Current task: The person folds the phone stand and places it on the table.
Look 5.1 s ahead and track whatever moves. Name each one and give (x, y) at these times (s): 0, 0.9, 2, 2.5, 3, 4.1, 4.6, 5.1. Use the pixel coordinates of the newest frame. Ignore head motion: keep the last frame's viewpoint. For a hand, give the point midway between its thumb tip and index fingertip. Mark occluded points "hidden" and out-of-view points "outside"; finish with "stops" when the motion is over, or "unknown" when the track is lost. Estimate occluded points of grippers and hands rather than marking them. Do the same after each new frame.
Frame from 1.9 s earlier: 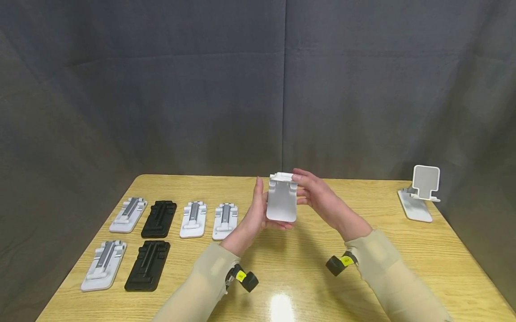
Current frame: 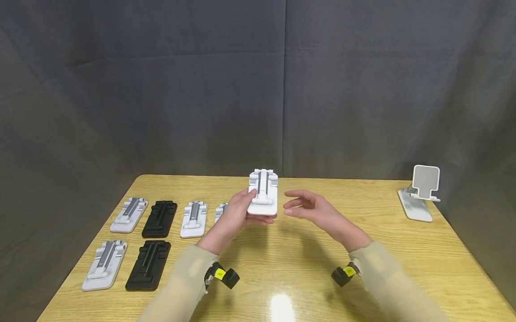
white folding phone stand: (263, 192) (215, 197) (197, 243) (195, 258) (194, 264) stops
white folding phone stand: (420, 193) (420, 193) (420, 193) (420, 193) (420, 193) (413, 192) (403, 188) hidden
left hand: (263, 191) (217, 195) (200, 235) (196, 250) (193, 256) (187, 254) (189, 234) unknown
right hand: (285, 200) (336, 179) (412, 166) (437, 179) (432, 182) (414, 185) (402, 182) unknown

